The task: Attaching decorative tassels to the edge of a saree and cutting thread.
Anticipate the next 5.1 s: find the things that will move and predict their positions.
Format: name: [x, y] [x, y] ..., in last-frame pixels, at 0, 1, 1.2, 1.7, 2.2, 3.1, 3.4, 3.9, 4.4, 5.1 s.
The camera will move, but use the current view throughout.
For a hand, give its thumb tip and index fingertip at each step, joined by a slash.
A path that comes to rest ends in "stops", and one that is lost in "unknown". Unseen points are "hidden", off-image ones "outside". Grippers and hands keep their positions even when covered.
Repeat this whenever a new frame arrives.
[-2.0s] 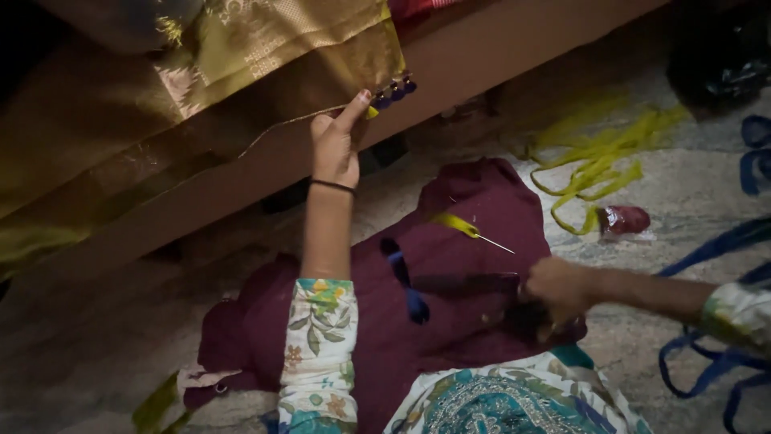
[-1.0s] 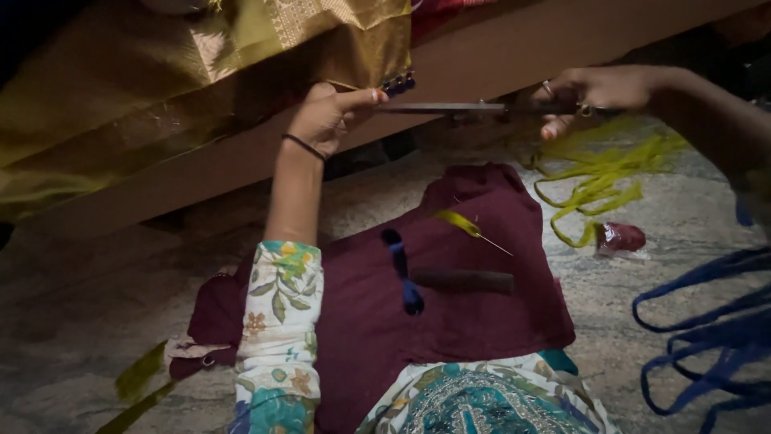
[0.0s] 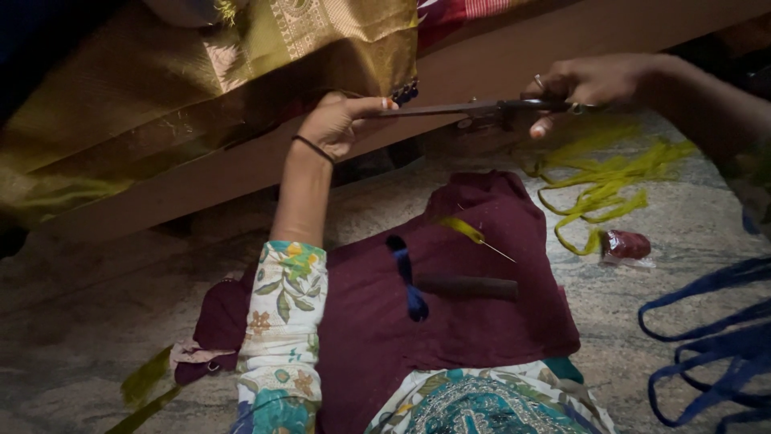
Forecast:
large metal scissors: [496, 107] [503, 104] [503, 104] [517, 113] [513, 107] [519, 109] [513, 108] [528, 114] [515, 96] [515, 94]
right hand: [533, 135]/[544, 123] [572, 122]/[540, 99] [568, 114]/[545, 87] [563, 141]/[555, 112] [548, 141]/[555, 124] [570, 133]/[563, 103] [545, 142]/[555, 125] [575, 140]/[571, 110] [567, 124]/[563, 76] [594, 103]/[560, 68]

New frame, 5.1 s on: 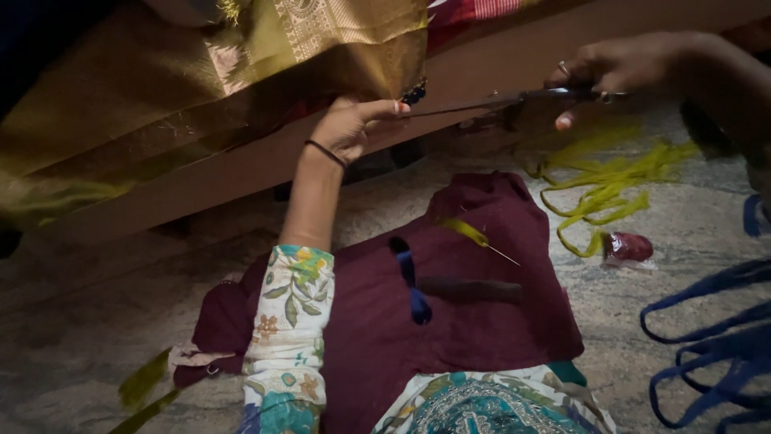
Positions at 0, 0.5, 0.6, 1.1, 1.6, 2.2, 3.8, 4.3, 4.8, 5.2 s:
large metal scissors: [518, 98] [524, 106] [528, 108] [522, 104] [523, 103] [518, 103] hidden [477, 328] stops
gold silk saree with tassels: [240, 70] [239, 72] [236, 72] [238, 74] [237, 74] [239, 75] [227, 77] [239, 82] stops
left hand: [400, 107]/[398, 103] [400, 106]/[400, 106] [398, 106]/[397, 106] [399, 110]/[397, 108] [397, 105]/[397, 105] [400, 108]/[398, 106] [387, 102]/[396, 111] [402, 114]/[411, 115] [398, 121]/[410, 113] [401, 121]/[417, 117]
right hand: [597, 108]/[563, 73] [574, 134]/[565, 96] [592, 130]/[575, 91] [609, 107]/[580, 75] [586, 125]/[573, 89] [592, 114]/[561, 86] unknown

